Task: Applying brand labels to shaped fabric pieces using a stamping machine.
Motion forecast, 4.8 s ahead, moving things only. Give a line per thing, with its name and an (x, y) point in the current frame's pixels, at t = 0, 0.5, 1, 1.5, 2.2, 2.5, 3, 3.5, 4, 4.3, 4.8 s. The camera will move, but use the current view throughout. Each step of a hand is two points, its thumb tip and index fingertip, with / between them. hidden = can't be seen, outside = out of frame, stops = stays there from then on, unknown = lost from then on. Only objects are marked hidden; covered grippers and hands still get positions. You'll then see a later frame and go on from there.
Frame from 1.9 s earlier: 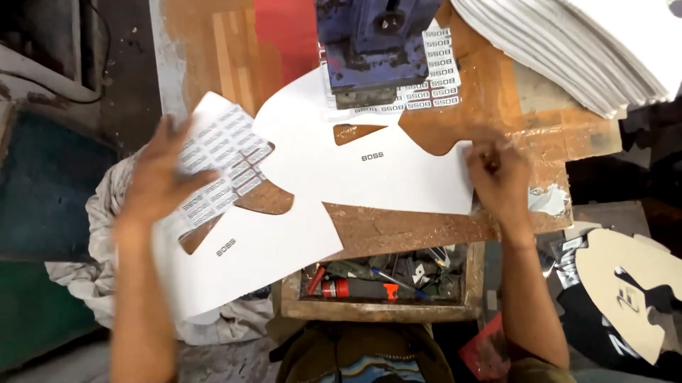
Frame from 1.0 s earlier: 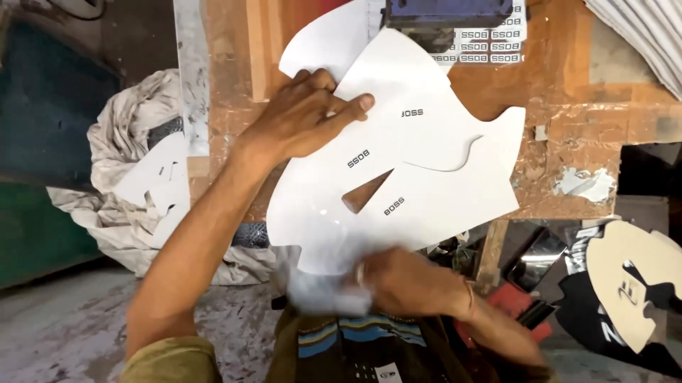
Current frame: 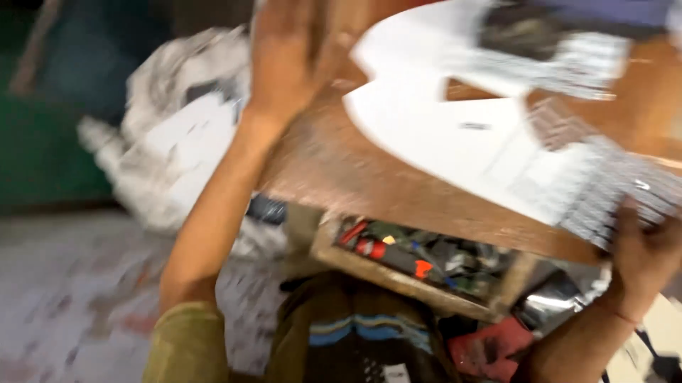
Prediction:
white shaped fabric piece: (464, 110) (456, 118) (300, 162) (293, 164) stops
white shaped fabric piece: hidden outside outside (448, 184) (458, 125) (455, 120) (453, 112) (460, 118) stops
clear BOSS label sheet: (586, 181) outside outside outside outside outside (510, 130) (563, 43) (568, 42) stops
clear BOSS label sheet: (554, 59) (473, 21) (317, 68) (302, 80) stops
left hand: (329, 42)/outside (438, 21)/outside (329, 107)/(305, 35) (446, 169)/(438, 80) (464, 90)/(454, 16) (447, 107)/(448, 49) (440, 111)/(457, 60) (445, 108)/(455, 62) (444, 109)/(457, 67) stops
right hand: (633, 201)/(636, 196) outside outside (501, 210)/(529, 173) (558, 171)/(655, 144) outside (535, 154)/(542, 129) (589, 72)/(595, 57) (601, 69)/(611, 53) stops

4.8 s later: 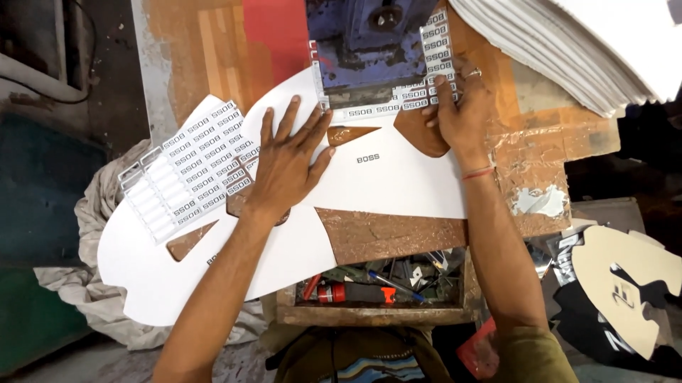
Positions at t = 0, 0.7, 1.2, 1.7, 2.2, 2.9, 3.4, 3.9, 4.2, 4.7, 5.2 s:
white shaped fabric piece: (197, 253) (197, 253) (220, 307) (337, 238) (255, 249) (143, 244) stops
white shaped fabric piece: (354, 148) (354, 148) (354, 148) (354, 148) (354, 148) (354, 148) (318, 163) (215, 244) (210, 239) stops
white shaped fabric piece: hidden hidden hidden hidden hidden hidden (608, 10) (643, 103) (383, 207) (376, 140) (366, 139)
clear BOSS label sheet: (386, 72) (389, 79) (393, 84) (393, 84) (393, 84) (393, 84) (304, 90) (198, 164) (207, 161) stops
clear BOSS label sheet: (190, 172) (190, 172) (186, 230) (323, 201) (476, 159) (508, 169) (529, 186) (529, 186) (529, 186) (529, 186) (548, 201)
left hand: (332, 149)/(327, 112) (318, 153)/(310, 110) (162, 249)/(143, 216) (319, 155)/(287, 190) (209, 223)/(177, 187) (249, 108)/(214, 78) (275, 105)/(255, 76) (241, 179)/(227, 127) (352, 196)/(319, 131) (347, 125)/(313, 64) (345, 142)/(324, 100)
right hand: (439, 74)/(443, 58) (450, 86)/(457, 72) (424, 251)/(433, 211) (376, 220)/(356, 202) (505, 184)/(517, 173) (560, 179)/(564, 182) (561, 53)/outside (506, 168)/(499, 129) (414, 254)/(414, 196) (400, 135)/(413, 91) (577, 216)/(586, 218)

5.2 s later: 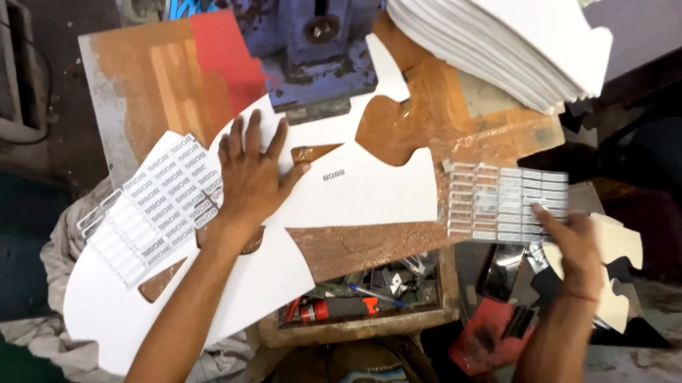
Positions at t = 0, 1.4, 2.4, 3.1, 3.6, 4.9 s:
white shaped fabric piece: (160, 296) (160, 296) (160, 296) (160, 296) (272, 302) (127, 297)
clear BOSS label sheet: (155, 211) (155, 211) (155, 211) (155, 211) (274, 258) (436, 143)
clear BOSS label sheet: (507, 202) (337, 85) (338, 78) stops
left hand: (307, 166)/(281, 127) (312, 175)/(289, 133) (311, 175)/(291, 133) (193, 185)/(132, 149) (222, 259)/(216, 244) (126, 315)/(80, 328)
right hand: (538, 212)/(547, 213) (387, 83)/(386, 75) (383, 79)/(384, 78) (420, 130)/(423, 119) (339, 245)/(339, 193) (497, 162)/(491, 159)

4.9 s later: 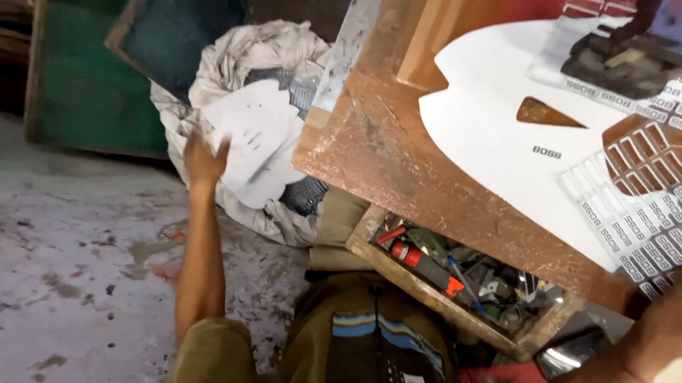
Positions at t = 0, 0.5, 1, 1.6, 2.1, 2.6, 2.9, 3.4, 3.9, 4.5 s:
white shaped fabric piece: (543, 133) (541, 146) (339, 149) (347, 148) stops
white shaped fabric piece: hidden hidden outside outside (495, 207) (512, 139) (511, 146) (513, 141) (520, 138) (520, 138)
clear BOSS label sheet: (634, 207) (650, 262) (650, 262) (641, 266) (657, 283) (657, 283) (657, 283) outside (627, 88) (640, 62)
clear BOSS label sheet: (613, 64) (613, 64) (369, 55) (404, 61) stops
left hand: (234, 143)/(200, 126) (547, 61)/(537, 32) (315, 88)/(289, 57) (564, 320)/(606, 277) (498, 150)/(495, 96) (519, 111)/(529, 24) (525, 115)/(525, 35) (505, 150)/(524, 98) (507, 145)/(515, 108) (511, 145)/(521, 87)
right hand: outside/(673, 266) outside outside outside (508, 282)/(535, 240) (562, 155)/(616, 116) (593, 198)/(675, 170) outside (664, 126)/(677, 112) (681, 100)/outside

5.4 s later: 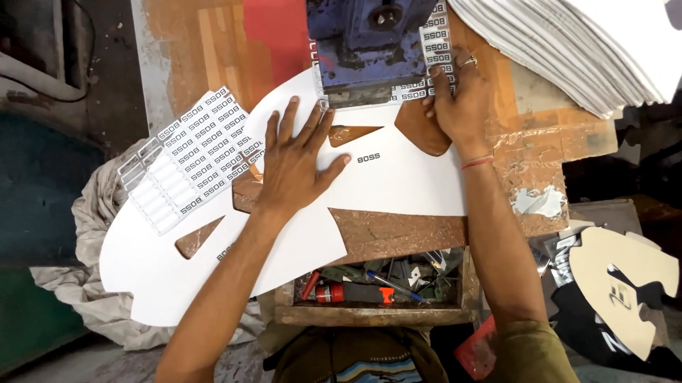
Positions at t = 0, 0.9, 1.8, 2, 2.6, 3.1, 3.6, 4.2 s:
white shaped fabric piece: (205, 247) (205, 247) (313, 245) (319, 243) (153, 276) (138, 255) hidden hidden
white shaped fabric piece: (355, 148) (355, 148) (355, 148) (355, 148) (355, 148) (357, 149) (222, 243) (195, 259)
white shaped fabric piece: hidden hidden hidden hidden hidden hidden (576, 11) (368, 226)
clear BOSS label sheet: (384, 59) (387, 75) (387, 75) (387, 75) (387, 75) (387, 75) (204, 157) (186, 171)
clear BOSS label sheet: (192, 162) (192, 162) (320, 197) (322, 355) (444, 171) (541, 200) (534, 208) (534, 208)
left hand: (348, 158)/(328, 113) (214, 153)/(172, 113) (311, 154)/(301, 182) (325, 178)/(318, 166) (138, 318)/(94, 331) (320, 87)/(298, 58) (178, 201)/(138, 194) (323, 179)/(315, 133)
right hand: (435, 64)/(435, 58) (461, 134)/(468, 110) (367, 228)/(362, 219) (376, 323)/(361, 318) (512, 181)/(503, 174) (595, 194)/(624, 182) (570, 59)/(613, 12) (410, 279)/(401, 236)

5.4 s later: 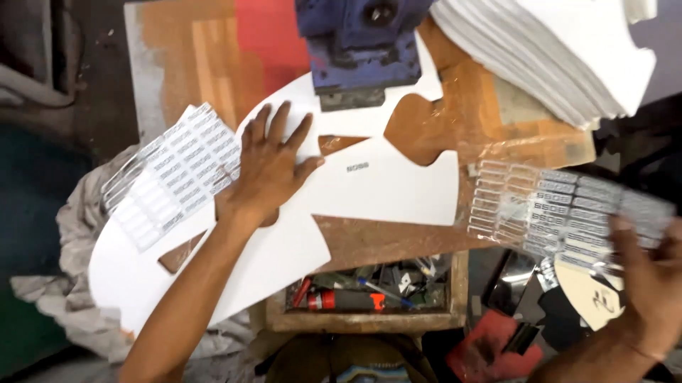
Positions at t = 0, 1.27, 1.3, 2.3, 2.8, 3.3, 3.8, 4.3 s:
white shaped fabric piece: (186, 264) (186, 264) (186, 264) (186, 264) (183, 268) (298, 255) (299, 246) (123, 278)
clear BOSS label sheet: (174, 176) (174, 176) (174, 176) (174, 176) (154, 187) (324, 184) (304, 350) (454, 179)
clear BOSS label sheet: (565, 216) (348, 140) (349, 140) (356, 144) (364, 142) stops
left hand: (317, 161)/(305, 118) (302, 155)/(301, 116) (301, 155)/(301, 115) (289, 165)/(302, 118) (137, 207)/(106, 183) (272, 196)/(270, 176) (289, 173)/(292, 181) (115, 279)/(59, 270)
right hand: (606, 224)/(613, 225) (403, 129)/(409, 91) (404, 129)/(409, 90) (406, 132)/(408, 95) (444, 191)/(448, 174) (364, 189)/(383, 156) (357, 311)/(335, 299) (483, 193)/(490, 180)

